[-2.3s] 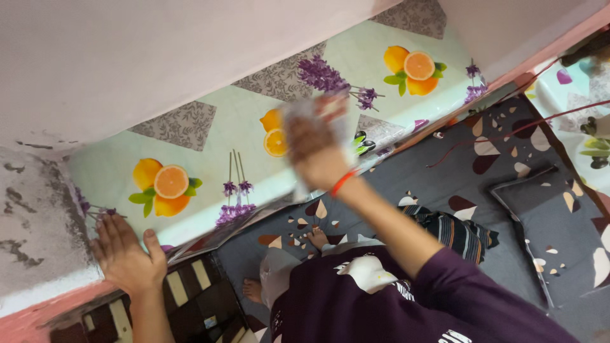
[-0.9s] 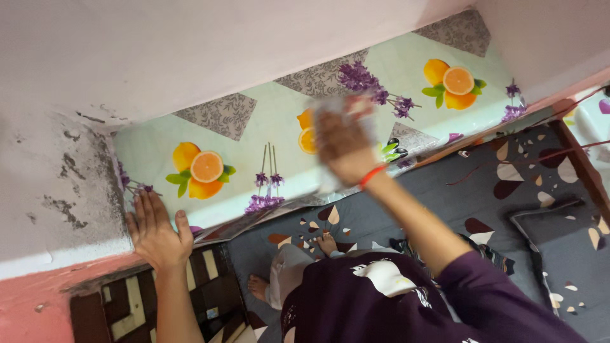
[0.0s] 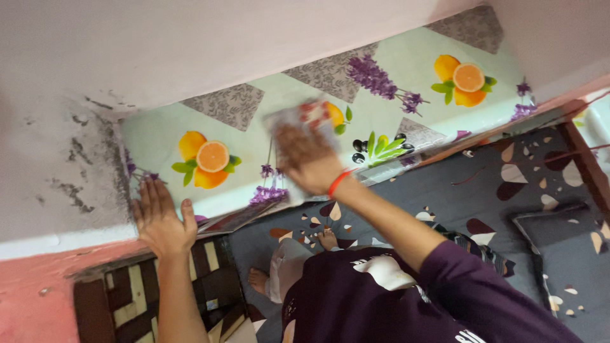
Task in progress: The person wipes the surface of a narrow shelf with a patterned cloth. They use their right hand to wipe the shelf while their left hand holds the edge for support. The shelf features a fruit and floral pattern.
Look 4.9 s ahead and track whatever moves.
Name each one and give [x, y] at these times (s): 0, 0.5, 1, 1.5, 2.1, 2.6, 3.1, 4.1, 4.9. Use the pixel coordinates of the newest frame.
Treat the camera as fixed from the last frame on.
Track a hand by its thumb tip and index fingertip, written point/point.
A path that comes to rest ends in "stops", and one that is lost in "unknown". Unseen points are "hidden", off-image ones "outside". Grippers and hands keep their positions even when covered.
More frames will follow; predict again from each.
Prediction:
grey cloth with red flower pattern: [303, 141] [453, 104] [295, 146] [433, 102] [319, 136] [382, 114] [306, 141] [277, 144] [328, 109]
right hand: [285, 161]/[283, 131] [423, 101]/[440, 76] [280, 165]/[276, 134] [401, 101]/[417, 75] [300, 152]/[297, 126] [354, 122]/[361, 94] [293, 158]/[286, 132] [264, 164]/[255, 136] [307, 125]/[308, 98]

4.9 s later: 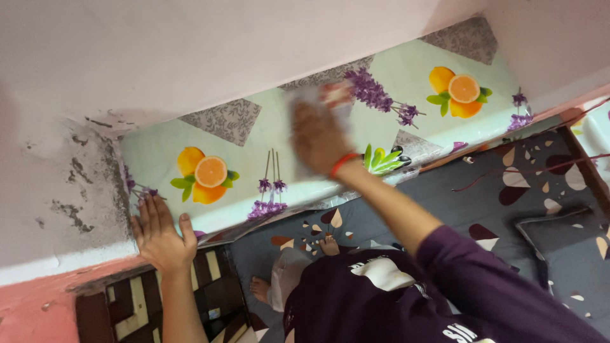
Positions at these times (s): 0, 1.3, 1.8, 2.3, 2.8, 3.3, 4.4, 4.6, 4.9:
grey cloth with red flower pattern: [320, 122] [361, 114] [458, 65] [375, 121] [466, 70] [355, 134] [347, 153] [397, 131] [484, 115]
right hand: [300, 139]/[300, 112] [340, 127]/[341, 101] [437, 58]/[458, 39] [353, 123]/[363, 97] [442, 70]/[459, 53] [331, 135]/[342, 108] [323, 160]/[332, 130] [372, 132]/[384, 108] [459, 106]/[482, 89]

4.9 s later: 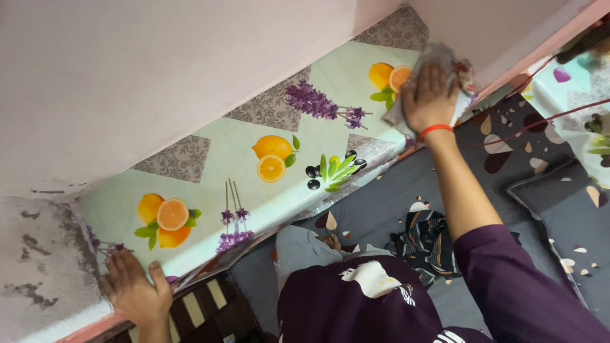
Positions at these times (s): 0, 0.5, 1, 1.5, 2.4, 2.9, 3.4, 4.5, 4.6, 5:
grey cloth with red flower pattern: [431, 91] [307, 169] [435, 101] [317, 166] [377, 117] [366, 103] [393, 86] [396, 80] [369, 100] [352, 102]
right hand: [403, 88]/[423, 65] [290, 180]/[293, 152] [407, 100]/[428, 75] [293, 178]/[296, 153] [347, 123]/[354, 102] [340, 112]/[346, 86] [364, 88]/[377, 65] [369, 83]/[377, 62] [342, 108]/[348, 85] [330, 116]/[332, 87]

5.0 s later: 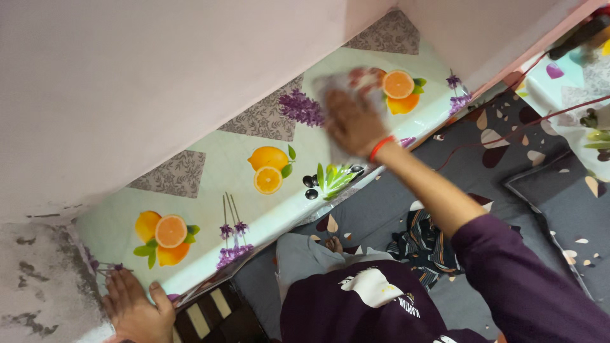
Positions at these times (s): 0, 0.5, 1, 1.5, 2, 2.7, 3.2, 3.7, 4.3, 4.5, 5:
grey cloth with red flower pattern: [351, 110] [392, 55] [345, 108] [394, 48] [320, 128] [394, 63] [326, 112] [395, 50] [321, 122] [368, 82] [361, 97]
right hand: [330, 124]/[330, 95] [364, 59]/[381, 36] [323, 123]/[326, 95] [370, 45]/[392, 22] [299, 139]/[302, 110] [364, 69]/[376, 44] [303, 127]/[303, 98] [374, 49]/[389, 24] [300, 137]/[299, 110] [343, 88]/[348, 62] [335, 107]/[339, 82]

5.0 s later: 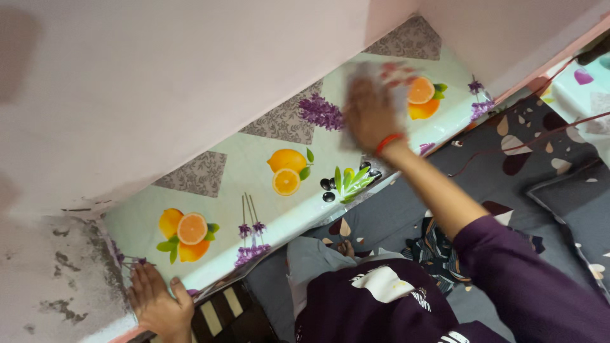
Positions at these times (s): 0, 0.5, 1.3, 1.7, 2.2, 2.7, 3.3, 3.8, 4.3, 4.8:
grey cloth with red flower pattern: [376, 103] [365, 97] [325, 137] [424, 83] [336, 152] [437, 108] [334, 175] [409, 125] [309, 190] [428, 125]
right hand: [350, 111]/[355, 87] [342, 108]/[345, 82] [307, 151]/[306, 123] [396, 86]/[405, 61] [320, 166]/[319, 142] [405, 112]/[415, 85] [312, 191]/[313, 167] [375, 137]/[384, 110] [292, 212]/[290, 183] [396, 138]/[405, 108]

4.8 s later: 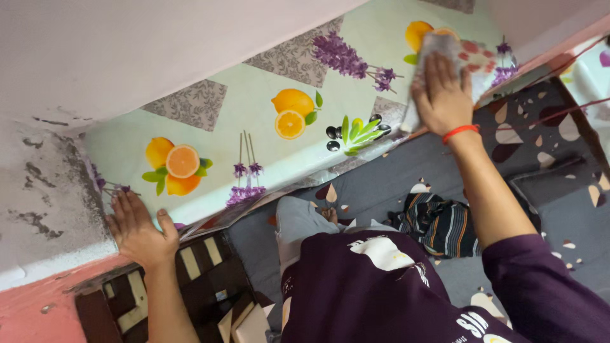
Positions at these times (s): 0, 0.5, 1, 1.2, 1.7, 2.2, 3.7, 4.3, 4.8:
grey cloth with red flower pattern: [448, 78] [287, 144] [401, 85] [452, 60] [295, 118] [395, 71] [362, 84] [349, 82] [370, 70]
right hand: [412, 89]/[427, 58] [272, 173]/[269, 144] [372, 98]/[379, 66] [412, 64]/[432, 34] [275, 143]/[274, 112] [365, 82]/[373, 51] [336, 99]/[341, 72] [327, 99]/[326, 72] [342, 83]/[346, 59]

